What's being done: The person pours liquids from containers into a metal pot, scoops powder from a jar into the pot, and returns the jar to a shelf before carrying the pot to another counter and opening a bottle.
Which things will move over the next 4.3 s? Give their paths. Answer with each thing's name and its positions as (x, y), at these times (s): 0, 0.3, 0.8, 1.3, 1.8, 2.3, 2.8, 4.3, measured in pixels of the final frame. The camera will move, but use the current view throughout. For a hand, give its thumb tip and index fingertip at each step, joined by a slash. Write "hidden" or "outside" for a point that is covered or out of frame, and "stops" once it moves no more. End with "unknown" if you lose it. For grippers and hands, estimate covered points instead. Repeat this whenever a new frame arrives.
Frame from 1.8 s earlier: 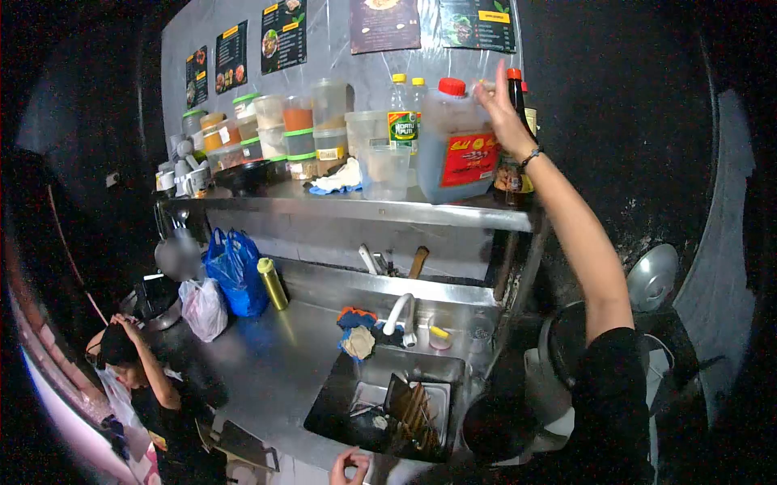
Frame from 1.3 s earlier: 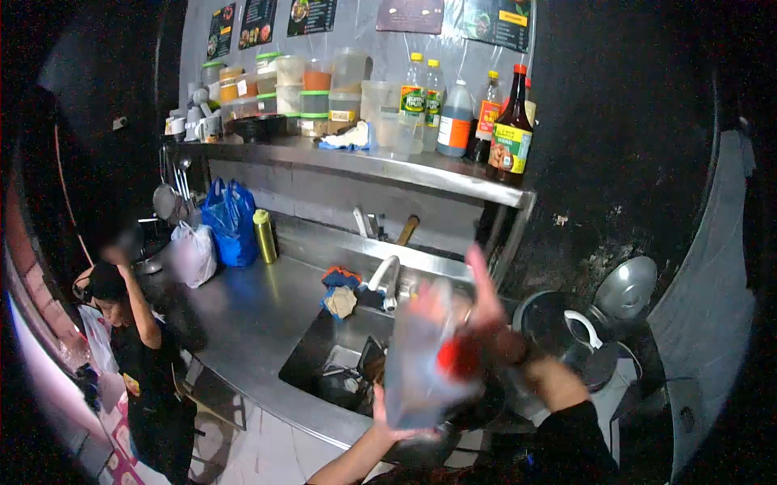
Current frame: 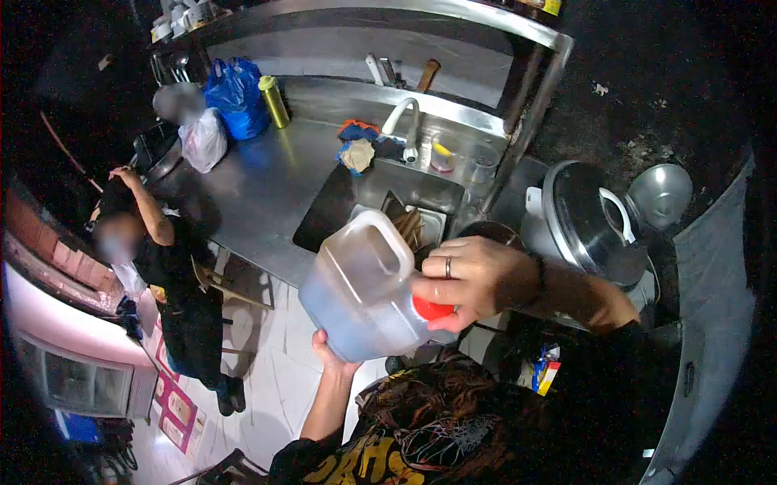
large plastic jug with red label: (362, 295) (360, 304) (352, 301) (344, 315) (344, 318) (382, 318) (420, 301) (434, 304)
left hand: (319, 328)/(341, 297) (313, 337)/(343, 298) (308, 340)/(330, 304) (303, 352)/(321, 318) (309, 354)/(325, 327) (360, 367)/(347, 342) (423, 346)/(383, 334) (443, 350)/(385, 339)
right hand: (436, 304)/(425, 278) (456, 324)/(450, 336) (452, 333)/(433, 304) (445, 317)/(445, 298) (431, 319)/(439, 300) (416, 342)/(405, 328) (454, 317)/(447, 310) (467, 333)/(454, 320)

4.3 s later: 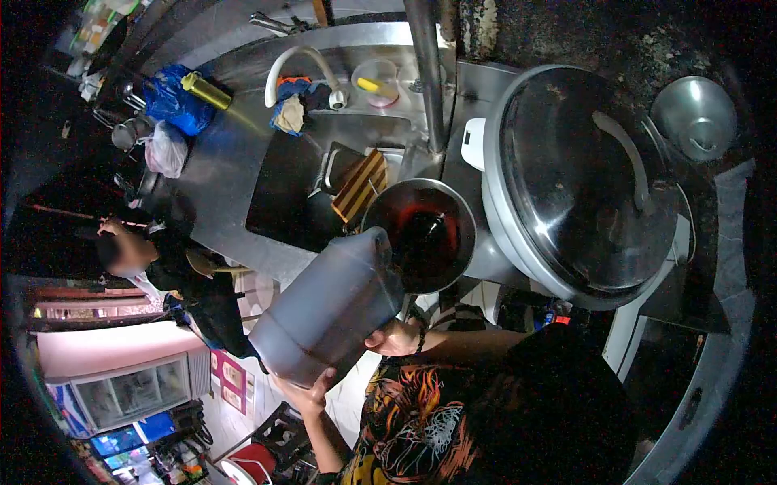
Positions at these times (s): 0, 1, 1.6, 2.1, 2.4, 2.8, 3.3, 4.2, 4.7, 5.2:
large plastic jug with red label: (328, 309) (324, 312) (329, 314) (332, 311) (329, 306) (300, 295) (278, 281) (261, 288) (263, 294) (277, 293)
red screw cap: hidden hidden hidden hidden hidden hidden (351, 295) (265, 283) (249, 295) (273, 300)
left hand: (328, 365)/(275, 350) (334, 377)/(294, 358) (337, 380)/(279, 361) (339, 370)/(284, 353) (330, 366)/(295, 340) (278, 325)/(247, 285) (291, 301)/(288, 273) (272, 304)/(262, 254) (272, 305)/(264, 255) (280, 308)/(268, 258)
right hand: (373, 338)/(360, 322) (373, 343)/(365, 330) (378, 342)/(364, 325) (379, 336)/(372, 325) (369, 341)/(350, 317) (318, 328)/(319, 297) (307, 303)/(321, 259) (282, 291)/(287, 270) (273, 303)/(259, 299) (280, 308)/(275, 294)

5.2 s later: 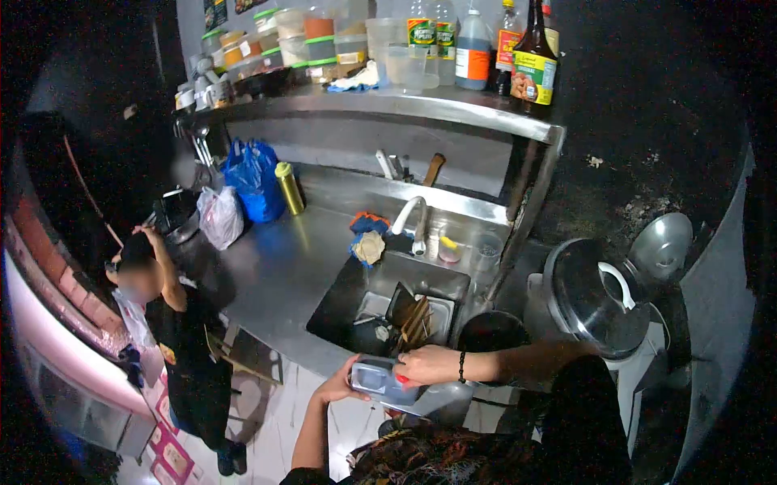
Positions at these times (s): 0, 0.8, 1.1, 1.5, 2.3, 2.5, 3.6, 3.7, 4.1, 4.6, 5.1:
large plastic jug with red label: (384, 380) (397, 382) (405, 386) (408, 387) (410, 388) (396, 385) (261, 260) stops
red screw cap: (406, 376) (416, 382) (426, 377) (434, 377) (430, 372) (415, 368) (263, 242) stops
small jug of dark liquid with orange and white label: (472, 53) (472, 53) (472, 53) (472, 53) (472, 53) (472, 53) (472, 53) (472, 53) (466, 86) (446, 167) (405, 303)
small white cap: (474, 12) (474, 12) (474, 12) (474, 12) (474, 12) (474, 12) (474, 12) (474, 12) (479, 45) (485, 131) (476, 278)
left hand: (368, 398)/(361, 353) (377, 402)/(375, 354) (396, 409)/(380, 367) (403, 412)/(378, 371) (402, 412)/(376, 376) (390, 408)/(359, 377) (265, 312)/(241, 301) unknown
right hand: (409, 383)/(407, 372) (430, 385)/(419, 382) (415, 378)/(436, 368) (435, 375)/(436, 364) (426, 381)/(443, 365) (411, 362)/(433, 364) (449, 43)/(460, 36) unknown

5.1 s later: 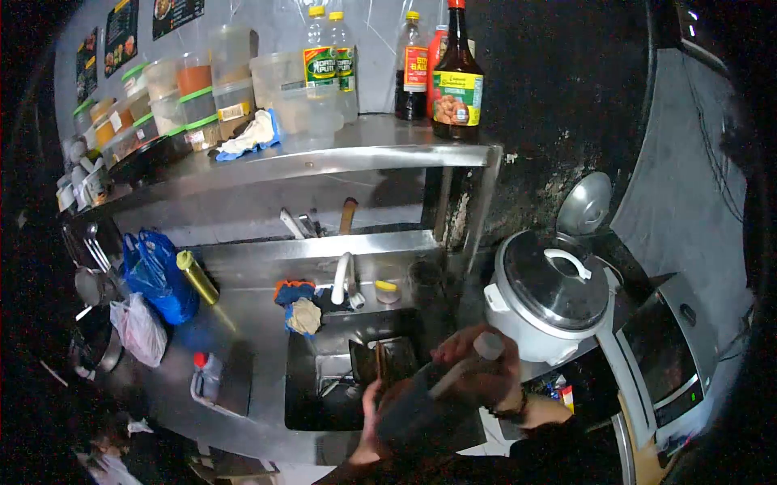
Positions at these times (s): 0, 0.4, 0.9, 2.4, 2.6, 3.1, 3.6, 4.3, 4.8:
small jug of dark liquid with orange and white label: (427, 400) (453, 399) (435, 411) (428, 408) (430, 409) (430, 410) (439, 405) (421, 407) (342, 368)
small white cap: (488, 346) (513, 355) (533, 357) (541, 339) (527, 347) (526, 350) (511, 361) (483, 372) (445, 195)
left hand: (380, 414)/(376, 373) (427, 426)/(404, 399) (404, 426)/(417, 411) (419, 420)/(397, 406) (420, 420)/(398, 406) (420, 422)/(398, 409) (415, 420)/(412, 409) (374, 424)/(384, 405) (294, 388)/(326, 376)
right hand: (461, 379)/(460, 348) (503, 363)/(506, 352) (520, 366)/(508, 355) (533, 347)/(529, 336) (522, 358)/(518, 345) (520, 361)/(516, 347) (504, 361)/(493, 358) (470, 372)/(476, 364) (352, 387)/(361, 334)

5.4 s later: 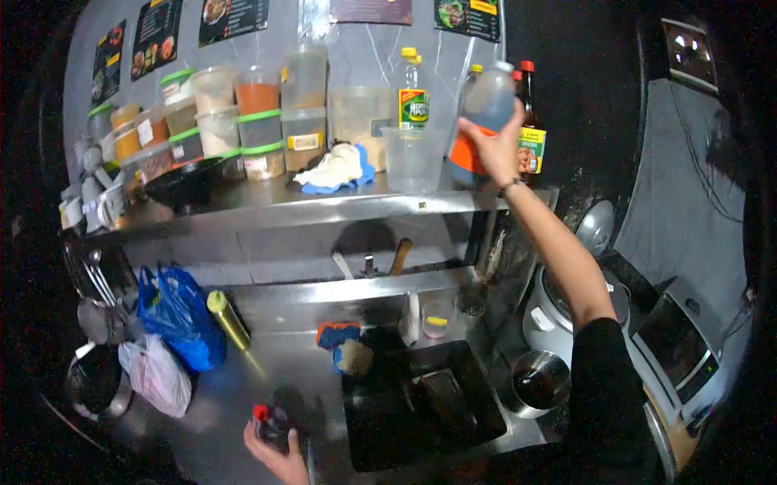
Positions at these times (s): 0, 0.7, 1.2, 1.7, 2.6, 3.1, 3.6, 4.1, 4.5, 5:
large plastic jug with red label: (273, 430) (272, 430) (271, 430) (445, 326) (488, 132) stops
red screw cap: (261, 412) (263, 411) (264, 409) (476, 233) (492, 83) stops
small jug of dark liquid with orange and white label: (482, 124) (454, 122) (442, 122) (496, 129) hidden hidden hidden hidden hidden hidden
small white cap: (504, 68) (465, 76) (448, 81) (499, 88) hidden hidden hidden hidden hidden hidden
clear vinegar bottle with yellow cap: (412, 104) (412, 104) (412, 104) (412, 104) (412, 104) (412, 104) (409, 113) (404, 115) (445, 118) (440, 114)

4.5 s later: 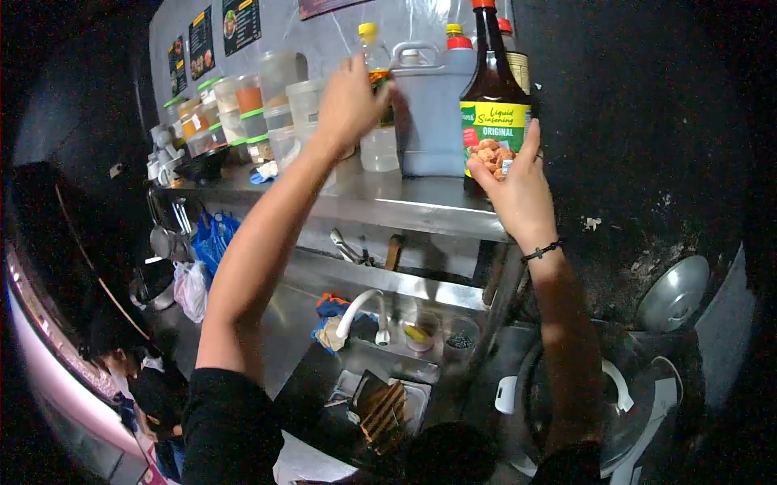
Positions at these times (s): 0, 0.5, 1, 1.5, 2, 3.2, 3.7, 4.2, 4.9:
clear empty plastic tub: (303, 155) (303, 155) (306, 146) (332, 217) (351, 89) (473, 26) (473, 26) (473, 26) hidden
large plastic jar of beige powder: (308, 109) (308, 109) (308, 109) (308, 109) (308, 109) (308, 116) (242, 136) (310, 437) (288, 426)
left hand: (392, 82)/(361, 53) (438, 172)/(425, 118) (287, 144)/(274, 141) (235, 269)/(241, 208) (212, 289)/(221, 258) (217, 357)/(228, 351) (190, 307)/(212, 287) (272, 384)/(283, 392) (250, 405)/(272, 403)
right hand: (477, 159)/(538, 123) (472, 158)/(536, 122) (360, 200)/(399, 152) (322, 247)/(329, 218) (311, 142)/(356, 31) (281, 101)/(317, 73) (191, 129)/(222, 82) (327, 451)/(336, 446) (283, 443)/(315, 411)

